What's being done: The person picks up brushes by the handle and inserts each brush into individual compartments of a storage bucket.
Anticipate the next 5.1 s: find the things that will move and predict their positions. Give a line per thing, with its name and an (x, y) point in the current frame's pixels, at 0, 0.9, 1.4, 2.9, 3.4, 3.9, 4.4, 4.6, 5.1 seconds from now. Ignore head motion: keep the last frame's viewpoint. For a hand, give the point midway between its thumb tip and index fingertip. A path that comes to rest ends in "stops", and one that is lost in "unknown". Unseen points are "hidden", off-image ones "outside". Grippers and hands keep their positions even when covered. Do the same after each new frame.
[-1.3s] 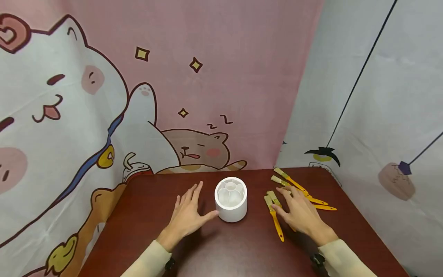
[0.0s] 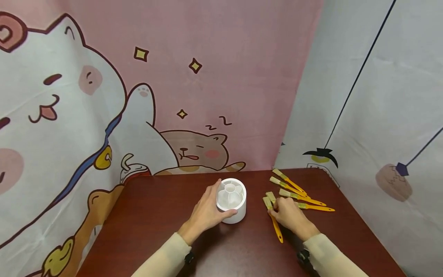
yellow-handled paintbrush: (274, 219) (273, 216) (273, 215) (261, 199) (254, 195) (246, 191) (239, 191) (236, 189) (233, 192)
right hand: (277, 214) (273, 211) (272, 210) (262, 196) (257, 193) (249, 190) (243, 189) (241, 189) (238, 192)

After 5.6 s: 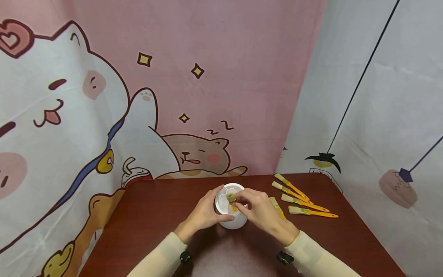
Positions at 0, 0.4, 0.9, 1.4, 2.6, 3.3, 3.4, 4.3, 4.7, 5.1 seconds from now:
yellow-handled paintbrush: (233, 203) (232, 208) (232, 213) (227, 215) (220, 205) stops
right hand: (238, 204) (237, 208) (237, 212) (236, 214) (263, 200) (277, 200) (279, 200) (284, 204) (285, 207) (283, 208)

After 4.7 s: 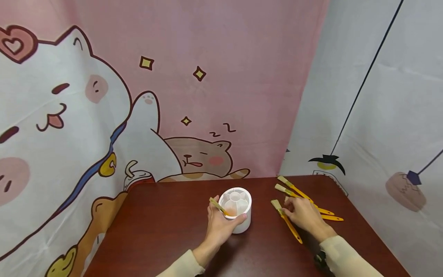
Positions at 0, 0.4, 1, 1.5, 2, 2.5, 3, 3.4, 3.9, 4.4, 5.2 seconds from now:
yellow-handled paintbrush: (287, 220) (287, 220) (289, 220) (287, 221) (287, 223) (284, 217) (278, 213) (277, 210) (275, 206) (274, 204) (262, 202)
right hand: (289, 210) (286, 211) (285, 212) (283, 214) (282, 214) (280, 209) (277, 204) (276, 203) (273, 198) (271, 196) (261, 193)

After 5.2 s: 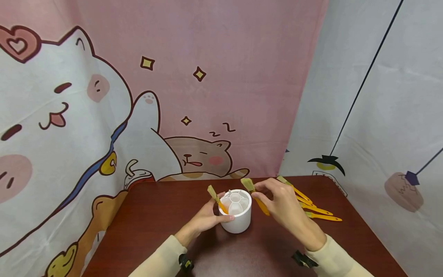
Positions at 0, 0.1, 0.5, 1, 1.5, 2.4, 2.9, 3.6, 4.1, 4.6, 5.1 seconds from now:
yellow-handled paintbrush: (257, 198) (255, 198) (247, 196) (244, 196) (242, 197) (232, 204) (233, 209) (234, 214) (236, 215) (226, 209) (226, 209)
right hand: (259, 192) (258, 192) (253, 192) (248, 192) (244, 194) (240, 200) (239, 206) (241, 213) (239, 213) (246, 210) (259, 204)

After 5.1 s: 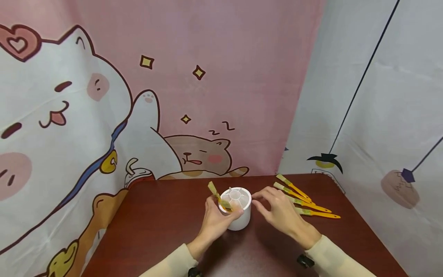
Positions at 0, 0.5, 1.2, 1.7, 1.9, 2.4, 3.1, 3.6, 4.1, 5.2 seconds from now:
yellow-handled paintbrush: (316, 213) (316, 213) (316, 213) (316, 213) (316, 213) (311, 213) (312, 210) (316, 212) (315, 214) (271, 204)
right hand: (258, 201) (271, 199) (295, 199) (310, 202) (314, 205) (315, 212) (310, 214) (312, 214) (309, 214) (281, 207)

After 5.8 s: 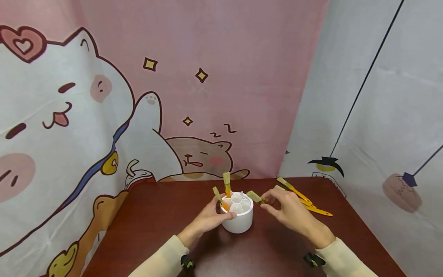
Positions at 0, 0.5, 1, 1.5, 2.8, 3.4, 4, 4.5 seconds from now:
yellow-handled paintbrush: (269, 207) (257, 201) (247, 197) (239, 197) (234, 207) stops
right hand: (266, 205) (257, 199) (249, 197) (243, 196) (241, 208) (241, 212) (242, 212) (251, 207)

